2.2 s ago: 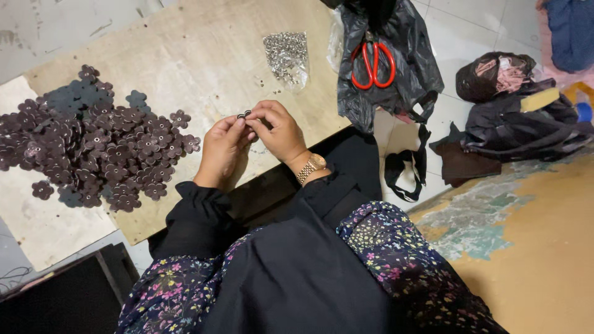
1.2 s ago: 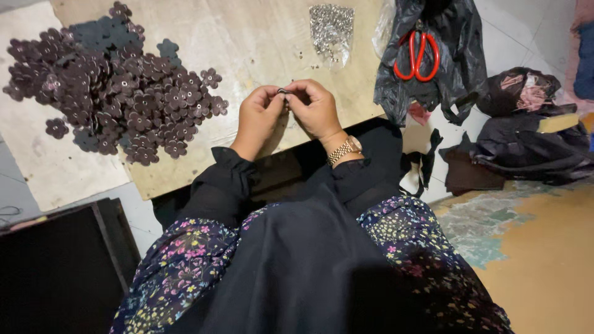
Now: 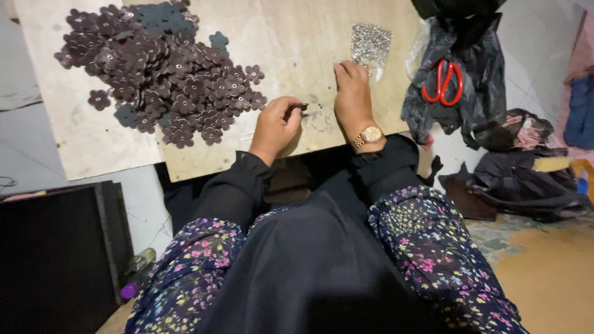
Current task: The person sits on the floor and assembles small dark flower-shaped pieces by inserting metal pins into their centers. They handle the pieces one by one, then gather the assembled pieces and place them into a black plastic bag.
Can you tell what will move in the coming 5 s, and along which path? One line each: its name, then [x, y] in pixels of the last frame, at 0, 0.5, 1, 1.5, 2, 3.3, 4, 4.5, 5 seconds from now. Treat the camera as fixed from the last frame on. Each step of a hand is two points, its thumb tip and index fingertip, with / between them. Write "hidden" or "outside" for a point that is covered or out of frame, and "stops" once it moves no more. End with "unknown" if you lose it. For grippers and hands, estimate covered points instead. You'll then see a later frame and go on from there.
red-handled scissors: [444, 77] [444, 77] [444, 77] [444, 77] [442, 77] [353, 106] [348, 106] stops
black plastic bag: [455, 82] [455, 82] [455, 82] [455, 82] [455, 82] [455, 82] [455, 82] [438, 99] [434, 106]
right hand: [344, 84]/[336, 65] [343, 102]/[339, 98] [356, 89]/[354, 86] [375, 63]/[378, 61] [426, 79]/[461, 64] [347, 127]/[373, 103] [389, 141]/[412, 135] [378, 145]/[381, 132] [370, 142]/[380, 138]

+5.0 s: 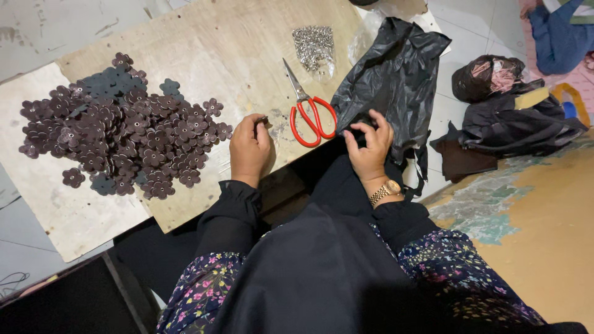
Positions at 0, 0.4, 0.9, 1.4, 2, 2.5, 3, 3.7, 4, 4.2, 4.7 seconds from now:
black plastic bag: [392, 83] [393, 86] [393, 86] [423, 76] [240, 107] [246, 141] [252, 150] [203, 249] outside outside outside
small dark flower piece: [263, 119] [262, 119] [262, 120] [266, 122] [266, 169] [250, 168] hidden hidden hidden hidden hidden
left hand: [260, 123]/[261, 117] [260, 125]/[261, 117] [261, 124]/[262, 118] [264, 126]/[265, 120] [262, 171]/[271, 164] [246, 174]/[253, 167] [232, 156]/[230, 146] [213, 224]/[179, 226] [117, 327]/[123, 317] outside outside
right hand: [347, 134]/[355, 127] [344, 137]/[353, 124] [345, 137]/[358, 120] [402, 107]/[441, 87] [261, 142]/[240, 103] [268, 164]/[251, 99] [287, 164]/[270, 107] [295, 223]/[247, 190] [265, 228]/[219, 218] [212, 189]/[180, 155] [173, 173]/[105, 127]

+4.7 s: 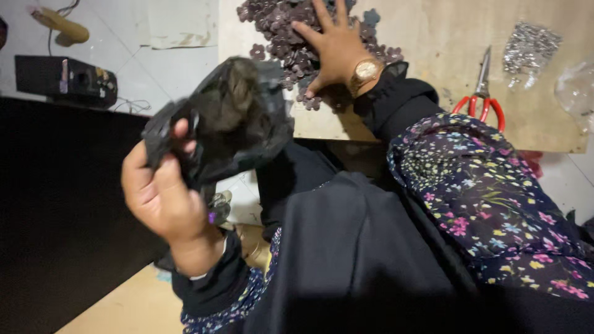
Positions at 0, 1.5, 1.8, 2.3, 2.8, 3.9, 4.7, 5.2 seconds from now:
black plastic bag: [226, 121] [265, 62] [261, 56] [285, 61] [263, 50] [273, 93] [254, 105] [213, 160]
handful of dark flower pieces: [316, 42] [389, 14] [344, 61] [325, 77] hidden hidden hidden hidden
handful of dark flower pieces: hidden hidden hidden hidden hidden [368, 62] [295, 103] hidden
left hand: [167, 158]/[164, 140] [288, 80]/[279, 56] [295, 72]/[283, 45] [304, 93]/[307, 69] [237, 61]/[225, 27] [233, 106]/[208, 77] [271, 128]/[250, 96] [194, 192]/[160, 169]
right hand: [314, 94]/[296, 25] outside [335, 29]/[325, 35] [309, 50]/[300, 60] [251, 33]/[260, 1] [364, 65]/[368, 52] [282, 104]/[279, 95] [273, 155]/[262, 155]

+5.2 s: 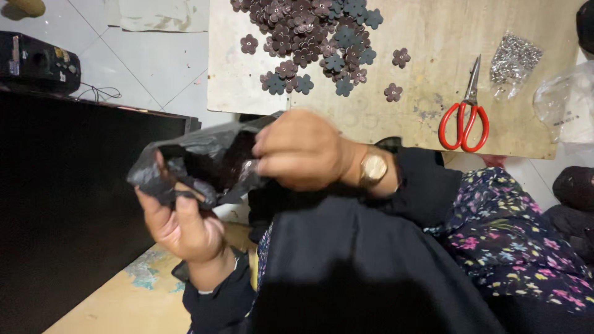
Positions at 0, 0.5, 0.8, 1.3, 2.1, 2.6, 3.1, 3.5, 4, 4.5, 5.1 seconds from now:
black plastic bag: [209, 162] [214, 177] [228, 168] [248, 66] [266, 44] [287, 45] [277, 61] [263, 86] [259, 81] [263, 71] [268, 67]
handful of dark flower pieces: [345, 37] [345, 37] [345, 37] [345, 37] [365, 50] outside hidden hidden hidden hidden hidden
handful of dark flower pieces: hidden hidden hidden outside outside outside outside outside outside [314, 22] [329, 50]
left hand: [188, 197]/[150, 172] [189, 216]/[153, 193] [204, 207]/[170, 179] [213, 90]/[177, 54] [245, 69]/[233, 45] [282, 49]/[267, 16] [318, 98]/[305, 70] [247, 143]/[231, 126] [258, 152]/[240, 132] [258, 133]/[233, 109] [264, 99]/[230, 65]
right hand: [275, 159]/[265, 159] [240, 91]/[238, 50] [278, 59]/[284, 58] [312, 44]/outside [362, 5]/[362, 10] outside [278, 29]/[272, 40] [291, 35]/[281, 38] [254, 47]/outside [302, 26]/[309, 8] [332, 2]/[319, 13]

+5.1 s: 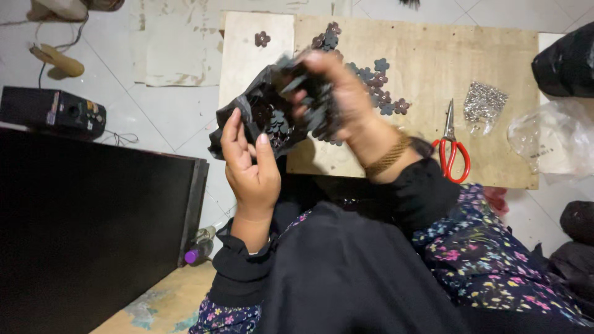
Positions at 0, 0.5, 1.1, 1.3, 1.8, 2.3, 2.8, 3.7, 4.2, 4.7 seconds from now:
black plastic bag: [266, 111] [250, 123] [249, 138] [252, 138] [250, 152] [257, 151] [252, 146] [279, 110] [279, 115] [266, 110]
handful of dark flower pieces: [327, 39] [327, 39] [327, 39] [326, 48] [329, 60] [334, 72] [338, 86] [344, 100] [339, 59] [261, 110]
left hand: [263, 138]/[235, 111] [237, 156]/[194, 135] [226, 181]/[179, 165] [231, 184]/[185, 168] [218, 199]/[175, 191] [230, 195]/[190, 185] [229, 189]/[188, 176] [265, 129]/[216, 106] [283, 139]/[228, 113] [275, 153]/[222, 135]
right hand: [316, 63]/[307, 70] [241, 123]/[252, 99] [311, 26]/[322, 10] [314, 61]/[327, 35] [277, 91]/[280, 60] [253, 75]/[258, 65] [327, 82]/[338, 78] [340, 98]/[345, 87] [337, 54]/[331, 49] [253, 129]/[258, 97]

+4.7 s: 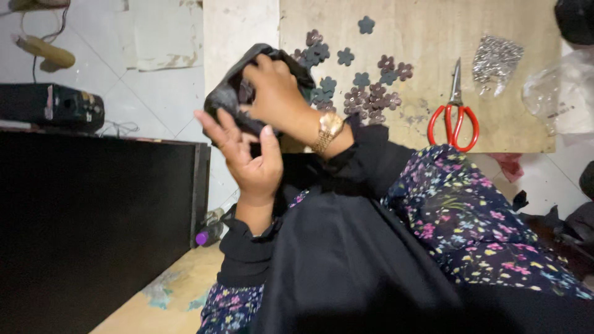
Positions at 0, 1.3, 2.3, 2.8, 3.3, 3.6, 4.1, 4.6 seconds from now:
black plastic bag: [251, 88] [257, 102] [259, 104] [260, 102] [258, 103] [262, 102] stops
left hand: [266, 134]/[205, 120] [251, 146]/[186, 138] [254, 149]/[191, 141] [259, 150]/[196, 141] [251, 149]/[186, 141] [255, 146]/[190, 138] [256, 147]/[192, 139] [259, 148]/[197, 140]
right hand: [243, 109]/[244, 74] [302, 82]/[310, 40] [331, 69]/[334, 67] [308, 89]/[310, 85] [355, 92]/[356, 75] [353, 72]/[363, 54] [344, 106]/[352, 94] [354, 110]/[358, 110]

